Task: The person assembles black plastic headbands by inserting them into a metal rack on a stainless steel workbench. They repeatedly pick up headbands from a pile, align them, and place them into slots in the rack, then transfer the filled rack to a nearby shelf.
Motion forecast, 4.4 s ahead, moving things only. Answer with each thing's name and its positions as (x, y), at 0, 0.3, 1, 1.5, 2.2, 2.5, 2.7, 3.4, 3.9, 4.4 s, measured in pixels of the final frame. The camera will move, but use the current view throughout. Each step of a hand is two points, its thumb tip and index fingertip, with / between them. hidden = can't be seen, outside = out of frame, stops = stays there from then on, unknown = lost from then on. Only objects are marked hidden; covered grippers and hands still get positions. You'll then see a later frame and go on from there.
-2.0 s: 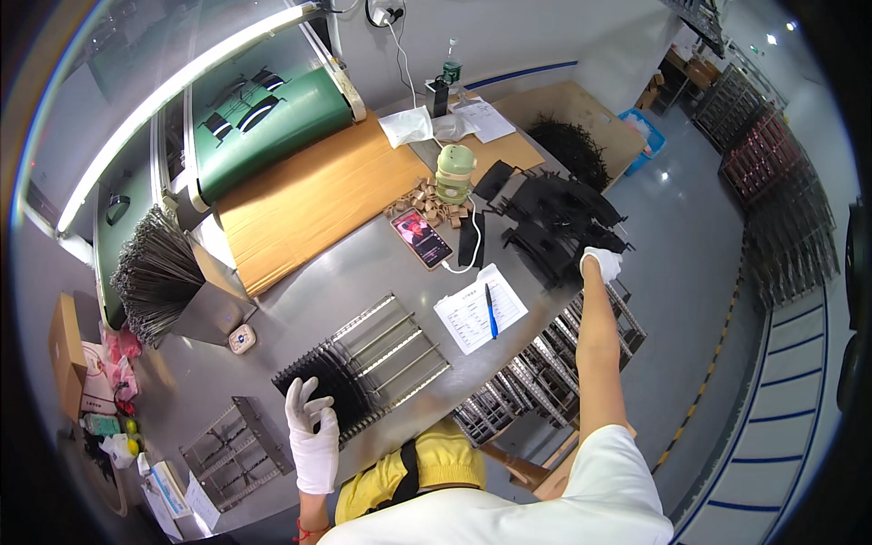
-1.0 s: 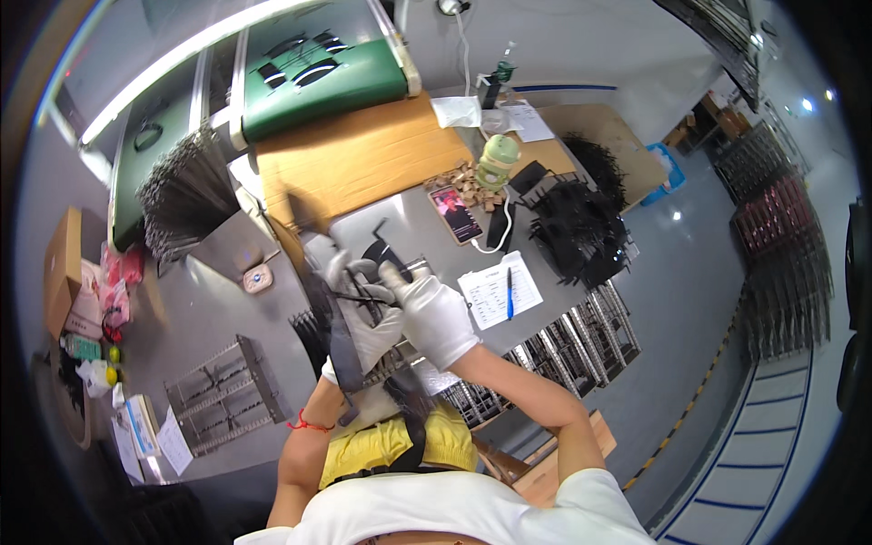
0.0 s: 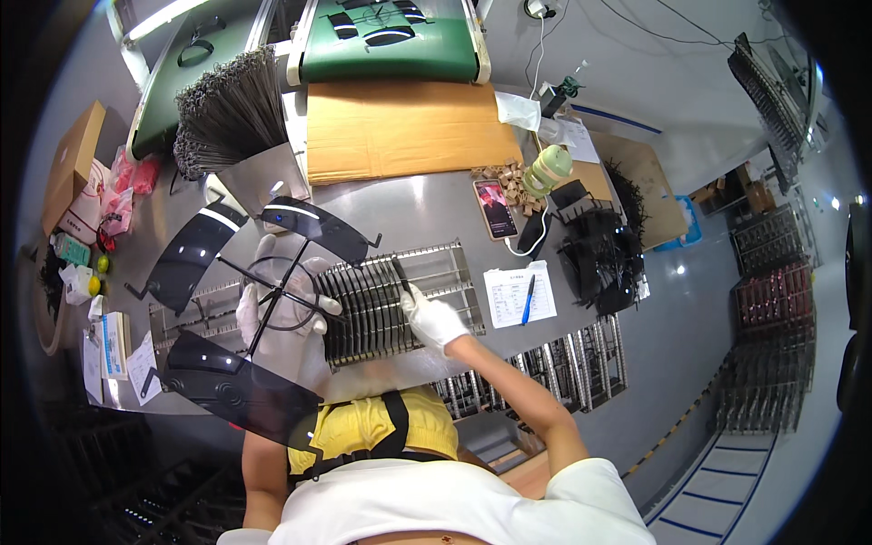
black cross-and-ring plastic sprue: (279, 290) (332, 290) (271, 324) (276, 356) (164, 285) (339, 312) (277, 336) (344, 302) hidden hidden
curved black plastic visor piece: (316, 228) (372, 230) (411, 285) hidden hidden hidden hidden hidden hidden hidden
curved black plastic visor piece: (191, 256) (246, 227) (257, 256) (389, 251) (414, 292) hidden hidden hidden hidden hidden
curved black plastic visor piece: (238, 388) (258, 358) (171, 346) (194, 361) (236, 416) (355, 283) (434, 261) hidden hidden hidden
left hand: (248, 278)/(273, 237) (302, 261)/(337, 253) (236, 288)/(305, 292) (240, 332)/(262, 300) (146, 289)/(156, 236) (350, 316)/(331, 286) (323, 350)/(293, 323) (366, 328)/(332, 305) (375, 297)/(342, 243) (267, 331)/(228, 316)
right hand: (408, 300)/(416, 296) (388, 269)/(378, 224) (416, 318)/(414, 300) (416, 291)/(406, 247) (409, 290)/(435, 258) (373, 330)/(358, 281) (436, 299)/(433, 264) (416, 330)/(403, 301) (606, 144)/(577, 144) (408, 78)/(415, 105)

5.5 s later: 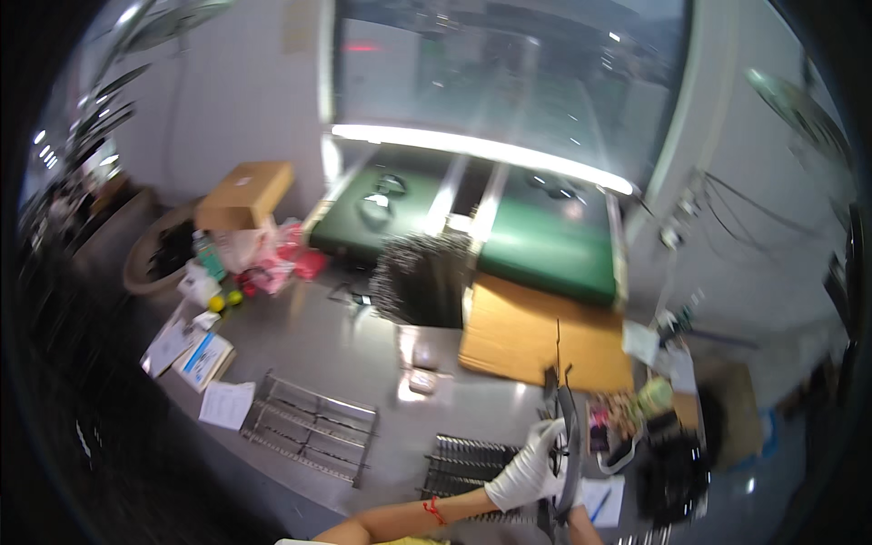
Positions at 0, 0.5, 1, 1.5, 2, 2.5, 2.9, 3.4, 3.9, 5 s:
black cross-and-ring plastic sprue: (559, 439) (432, 405) (429, 425) (413, 434) (424, 456) (390, 456) (368, 413) (404, 438) (400, 435) (458, 461)
curved black plastic visor piece: hidden (563, 469) (541, 475) hidden hidden hidden hidden hidden hidden hidden
curved black plastic visor piece: hidden (465, 365) (458, 384) (529, 441) (506, 479) hidden hidden hidden hidden hidden
curved black plastic visor piece: hidden (335, 330) (332, 338) (381, 383) (403, 386) (536, 432) (513, 473) (522, 476) (519, 468) hidden
curved black plastic visor piece: hidden (323, 454) (310, 464) (264, 411) (287, 407) (337, 447) (379, 474) (427, 499) (411, 511) (528, 473)
left hand: (566, 463)/(562, 417) (454, 409)/(489, 382) (444, 423)/(476, 397) (446, 422)/(473, 421) (436, 423)/(484, 445) (407, 445)/(441, 445) (414, 410)/(470, 400) (501, 469)/(467, 406) (481, 464)/(471, 414) (499, 488)/(488, 445)
right hand: (549, 450)/(548, 433) (548, 493)/(549, 480) (523, 485)/(537, 470) (554, 466)/(569, 439) (528, 489)/(539, 480) (571, 452)/(582, 430) (531, 493)/(536, 488) (555, 462)/(565, 458) (541, 477)/(537, 479) (548, 491)/(550, 489)

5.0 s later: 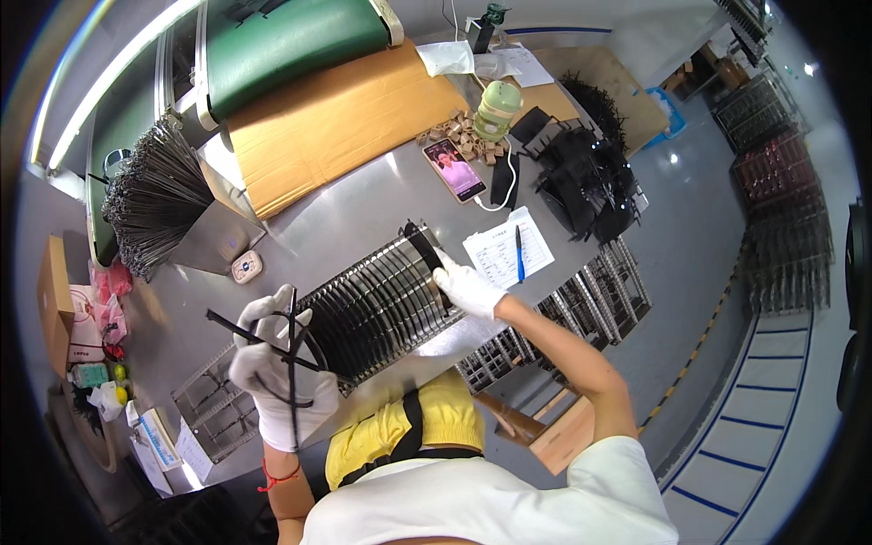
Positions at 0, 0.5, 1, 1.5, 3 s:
black cross-and-ring plastic sprue: (290, 357) (269, 343) (389, 301) hidden hidden
black cross-and-ring plastic sprue: hidden hidden hidden (587, 171) (273, 280)
curved black plastic visor piece: hidden hidden hidden (608, 199) (426, 233)
left hand: (333, 371)/(262, 347) (265, 358)/(237, 329) (403, 318)/(368, 296) (371, 319)/(344, 259) (262, 273)/(266, 238)
right hand: (444, 280)/(445, 276) (442, 291)/(445, 284) (419, 312)/(411, 315) (604, 199)/(606, 197) (437, 260)/(426, 234)

